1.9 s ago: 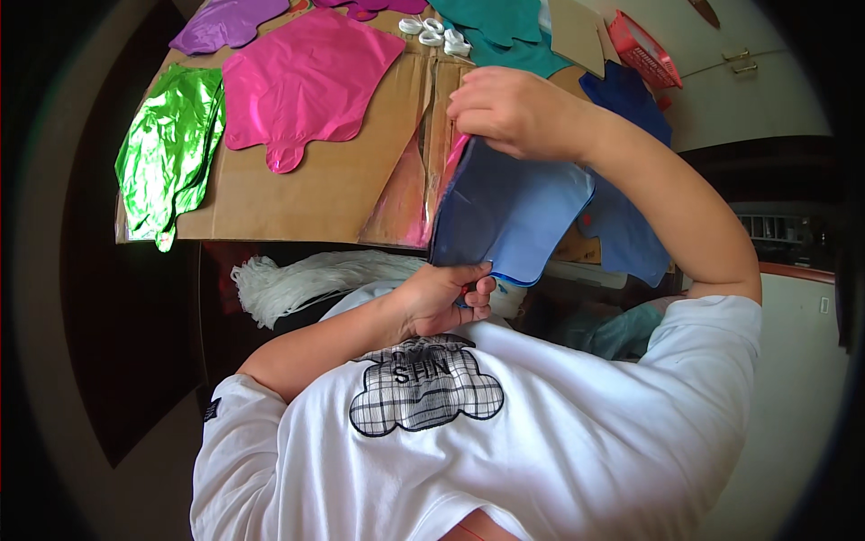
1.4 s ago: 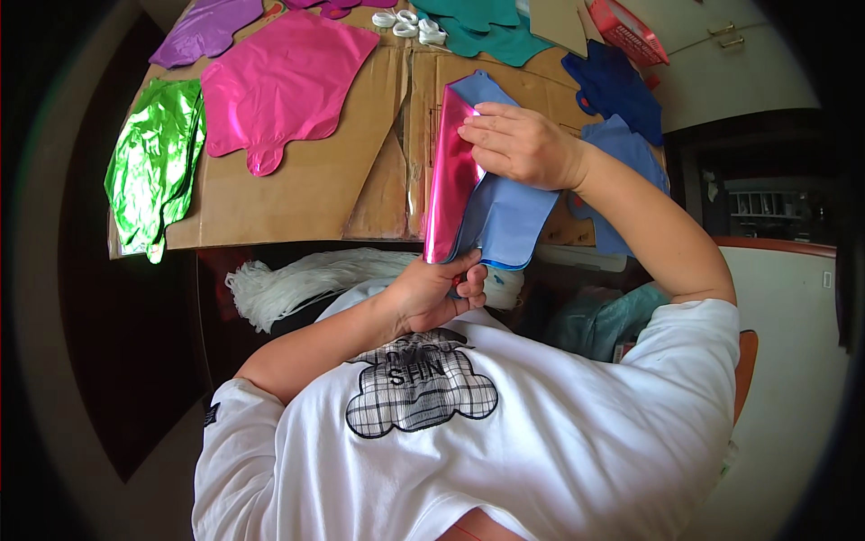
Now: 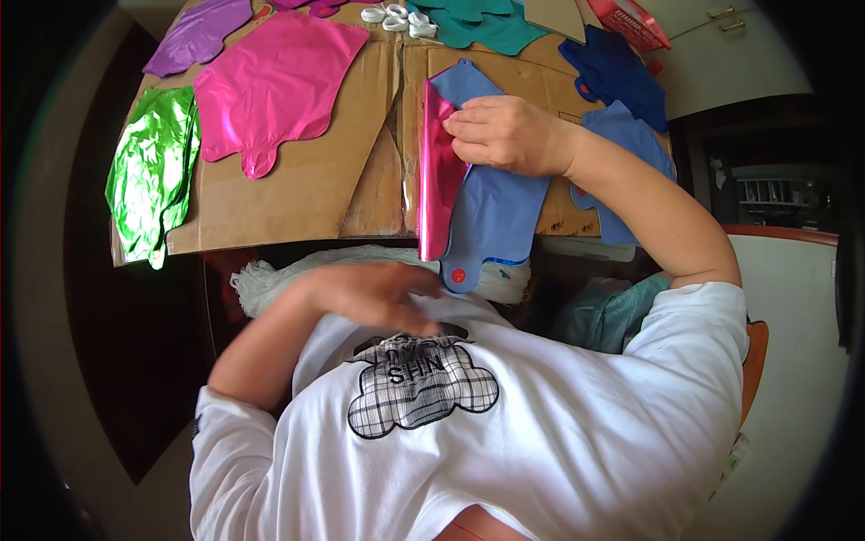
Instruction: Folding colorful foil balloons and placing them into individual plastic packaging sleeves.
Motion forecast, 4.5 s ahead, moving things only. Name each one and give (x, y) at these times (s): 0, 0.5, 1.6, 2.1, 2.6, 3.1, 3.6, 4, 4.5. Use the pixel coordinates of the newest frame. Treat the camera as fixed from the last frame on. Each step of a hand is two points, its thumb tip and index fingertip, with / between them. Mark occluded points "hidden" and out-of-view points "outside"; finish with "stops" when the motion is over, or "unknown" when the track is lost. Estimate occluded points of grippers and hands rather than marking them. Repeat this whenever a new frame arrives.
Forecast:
pink and blue foil balloon stack: (476, 176) (472, 176) (455, 160) (456, 169) (456, 170) (464, 172) (472, 150) (489, 171) (496, 189)
left hand: (439, 318)/(444, 301) (431, 182)/(444, 144) (433, 186)/(452, 95) (437, 193)/(456, 142) (444, 189)/(446, 149) (444, 164)/(441, 147) (430, 125)/(435, 105) (483, 186)/(481, 167) (460, 178)/(477, 156)
right hand: (478, 152)/(467, 144) (477, 149)/(469, 139) (450, 165)/(453, 163) (465, 168)/(458, 159) (438, 193)/(460, 108) (483, 137)/(485, 146) (489, 134)/(482, 132) (508, 185)/(500, 180) (528, 196)/(500, 185)

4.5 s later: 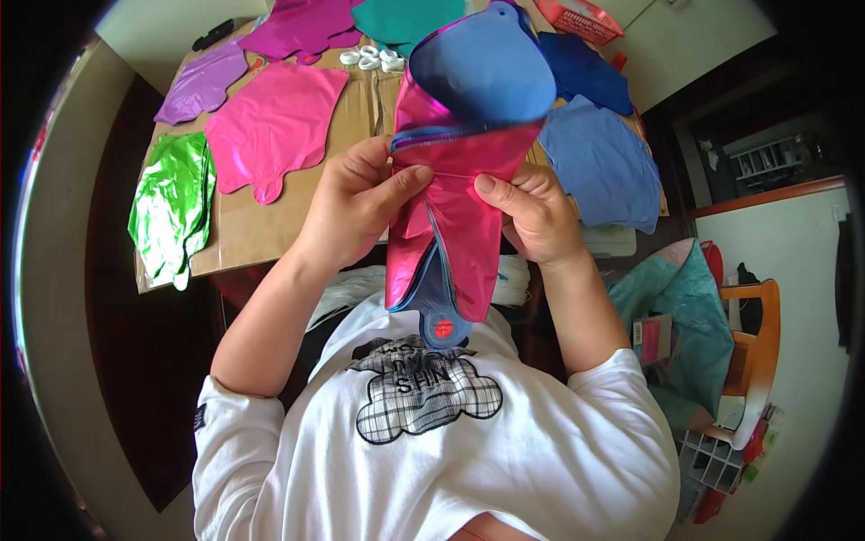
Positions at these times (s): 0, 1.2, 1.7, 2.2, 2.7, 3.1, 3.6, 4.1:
pink and blue foil balloon stack: (457, 176) (479, 164) (446, 234) (459, 275) (455, 231) (440, 223) (412, 233) (410, 233)
left hand: (425, 170)/(437, 152) (390, 189)/(402, 187) (422, 215)/(431, 217) (395, 227)/(431, 219) (397, 186)/(426, 200) (422, 234)/(439, 241) stops
right hand: (484, 177)/(461, 174) (480, 204)/(475, 186) (479, 209)/(460, 217) (514, 244)/(487, 224) (468, 236)/(471, 207) (452, 235)/(453, 231) (418, 256)/(388, 198) (423, 255)/(393, 193)

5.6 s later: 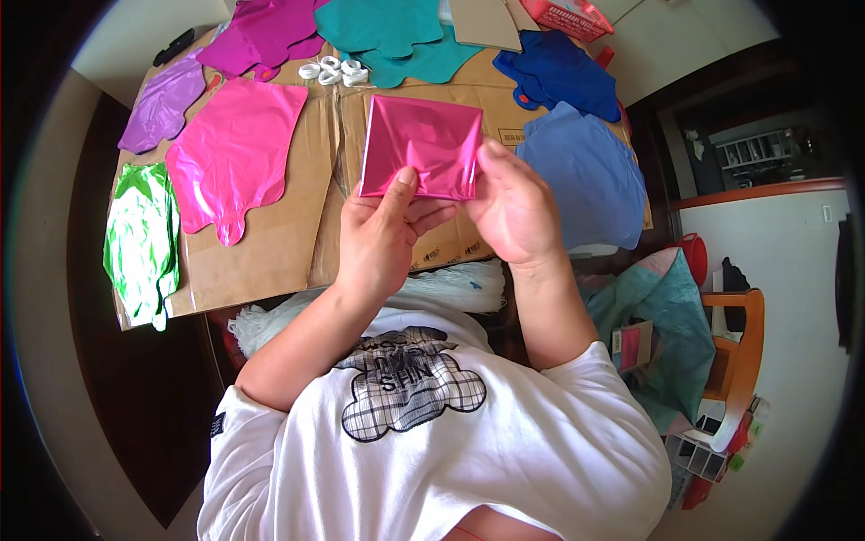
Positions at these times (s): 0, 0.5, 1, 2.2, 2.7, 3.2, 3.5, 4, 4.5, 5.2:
pink and blue foil balloon stack: (422, 146) (406, 152) (398, 154) (410, 255) (423, 252) (430, 228) (407, 259) (436, 231) (421, 216) (413, 205)
left hand: (406, 168)/(431, 165) (393, 176)/(416, 168) (387, 177)/(405, 184) (390, 275)/(399, 253) (389, 286)/(390, 261) (380, 292)/(413, 271) (426, 282)/(445, 272) (423, 315)/(432, 306) (396, 304)/(436, 284) (429, 277)/(436, 289)
right hand: (482, 146)/(458, 130) (468, 197)/(472, 193) (455, 203)/(459, 199) (459, 271)/(437, 231) (480, 195)/(445, 204) (451, 215)/(454, 199) (434, 250)/(418, 230) (460, 135)/(454, 137) (433, 125)/(432, 131) (425, 122)/(427, 123)

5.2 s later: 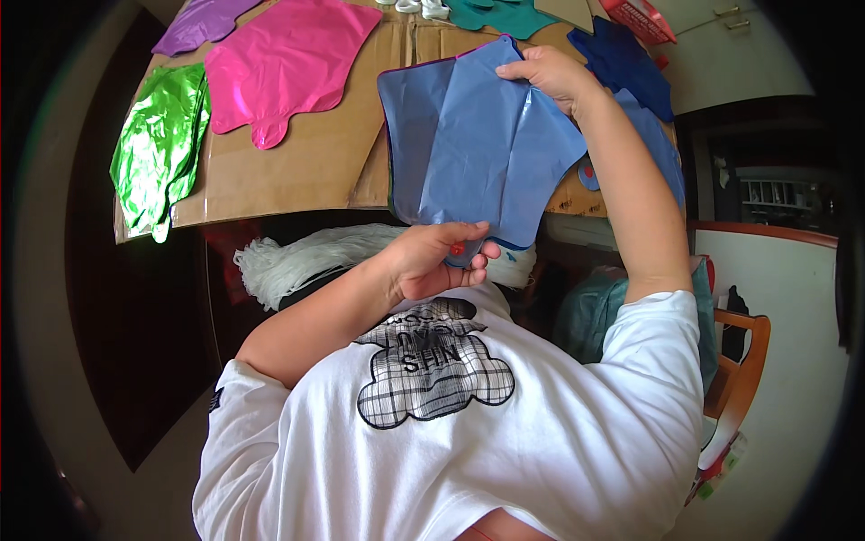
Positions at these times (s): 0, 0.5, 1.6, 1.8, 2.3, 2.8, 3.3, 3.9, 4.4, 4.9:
left hand: (480, 222)/(485, 236) (482, 220)/(481, 232) (477, 217)/(475, 234) (478, 216)/(474, 233) (476, 216)/(473, 234) (476, 218)/(474, 233) (475, 215)/(473, 234) (474, 213)/(472, 232) (474, 213)/(472, 234) (421, 161)/(425, 137)
right hand: (497, 70)/(496, 73) (440, 75)/(387, 48) (487, 114)/(476, 105) (475, 107)/(466, 98) (448, 90)/(426, 86) (431, 83)/(418, 80) (475, 110)/(463, 102) (483, 113)/(476, 108) (486, 115)/(481, 109) (486, 121)/(489, 113)

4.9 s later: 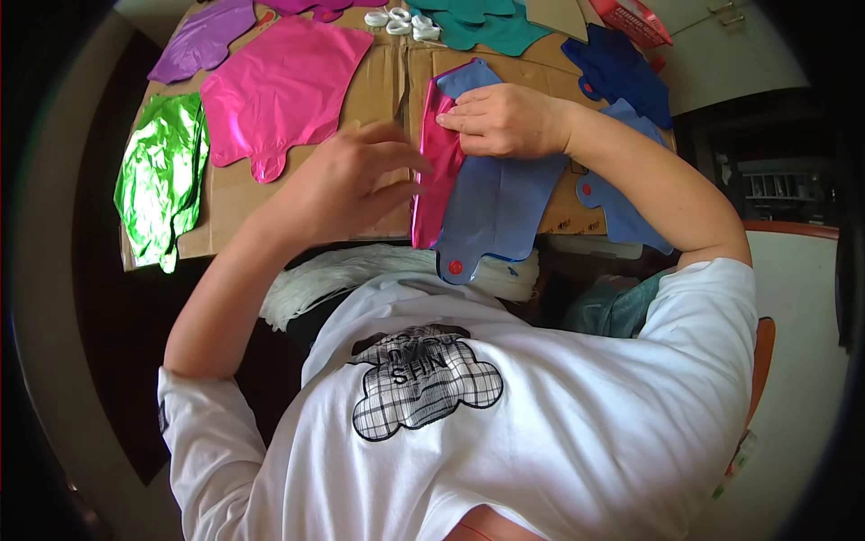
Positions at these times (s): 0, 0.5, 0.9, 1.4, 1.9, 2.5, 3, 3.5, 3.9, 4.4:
pink and blue foil balloon stack: (484, 172) (485, 168) (483, 170) (458, 175) (459, 170) (459, 173) (460, 169) (465, 153) (489, 149) (500, 198)
left hand: (416, 193)/(418, 169) (424, 189)/(445, 140) (424, 187)/(450, 137) (427, 187)/(449, 99) (432, 183)/(460, 115) (430, 196)/(453, 135) (429, 200)/(455, 121) (443, 184)/(450, 83) (476, 153)/(486, 154) (482, 169)/(500, 161)
right hand: (480, 145)/(483, 137) (550, 188)/(585, 202) (560, 180)/(530, 196) (464, 138)/(479, 118) (445, 155)/(461, 135) (438, 165)/(480, 96) (525, 169)/(528, 154) (468, 142)/(468, 140) (498, 156)/(489, 142) (540, 189)/(524, 182)

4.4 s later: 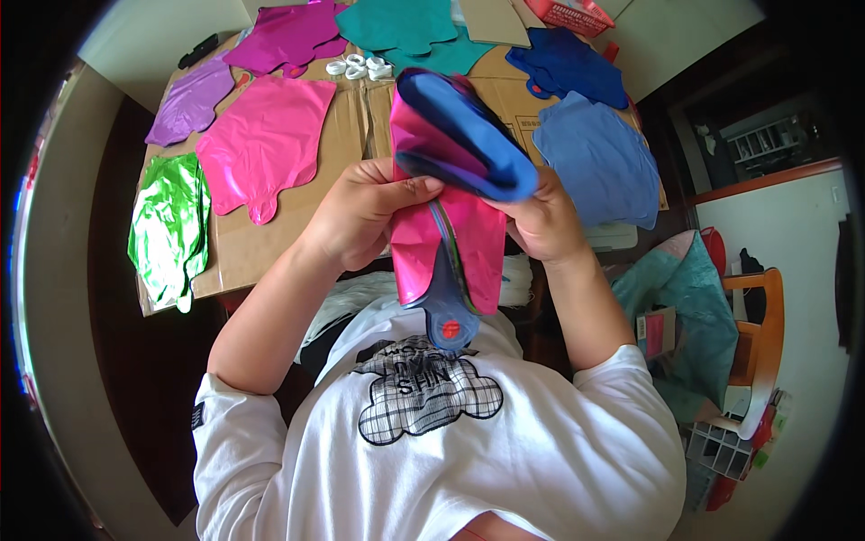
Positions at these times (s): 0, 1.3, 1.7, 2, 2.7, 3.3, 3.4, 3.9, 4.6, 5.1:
pink and blue foil balloon stack: (453, 200) (460, 214) (457, 253) (467, 280) (468, 197) (543, 96) (571, 75) (599, 90) (498, 162) (449, 235)
tan cardboard backing card: (495, 20) (495, 20) (495, 20) (495, 20) (495, 20) (495, 20) (495, 20) (493, 7) (438, 205) (433, 199)
left hand: (431, 179)/(447, 169) (423, 233)/(435, 219) (422, 227)/(439, 235) (408, 228)/(436, 231) (429, 208)/(433, 202) (496, 78)/(491, 75) (496, 39)/(487, 19) (476, 27)/(476, 28) (416, 280)/(422, 260) (447, 273)/(453, 253)
right hand: (486, 185)/(471, 183) (481, 238)/(471, 227) (492, 233)/(483, 243) (517, 242)/(500, 227) (473, 218)/(467, 205) (549, 104)/(540, 97) (580, 86)/(570, 83) (606, 96)/(595, 92) (511, 174)/(506, 169) (456, 235)/(471, 226)

